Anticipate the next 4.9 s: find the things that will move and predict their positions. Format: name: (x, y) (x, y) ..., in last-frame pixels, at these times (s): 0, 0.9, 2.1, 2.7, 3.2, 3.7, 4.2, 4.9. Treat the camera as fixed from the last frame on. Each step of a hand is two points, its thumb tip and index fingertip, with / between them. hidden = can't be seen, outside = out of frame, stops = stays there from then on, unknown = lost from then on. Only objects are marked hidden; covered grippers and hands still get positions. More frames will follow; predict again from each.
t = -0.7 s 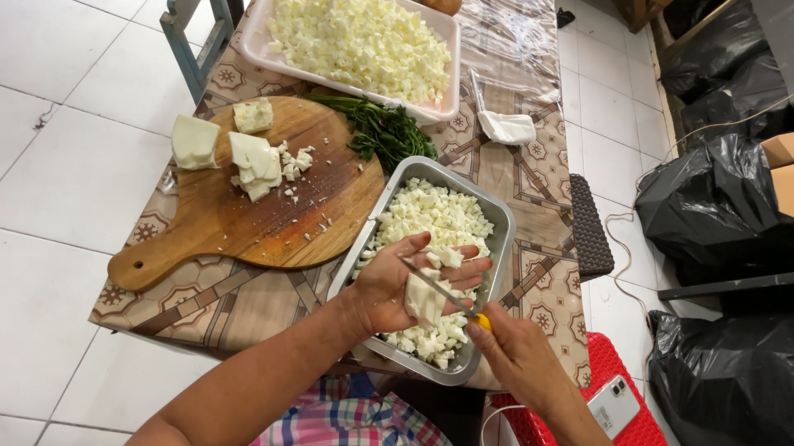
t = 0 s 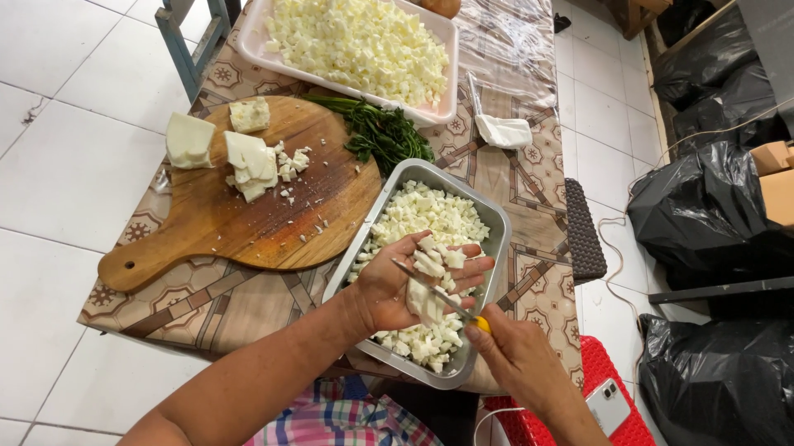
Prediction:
knife with yellow handle: (454, 304) (449, 298) (449, 288) (457, 274) (435, 292) (429, 284) (430, 295) (432, 289)
handful of white cheese: (429, 284) (436, 271) (439, 251) (443, 241) (439, 245) stops
left hand: (430, 232)/(480, 250) (431, 222)/(484, 238) (420, 213)/(472, 218) (401, 209)/(423, 223) (403, 216)/(429, 229) (399, 208)/(454, 214) (402, 212)/(451, 216) (404, 209)/(459, 218)
right hand: (469, 327)/(480, 346) (457, 316)/(460, 317) (457, 316)/(468, 343) (460, 300)/(472, 324) (441, 320)/(456, 346) (433, 311)/(453, 327) (439, 319)/(457, 346) (440, 317)/(450, 342)

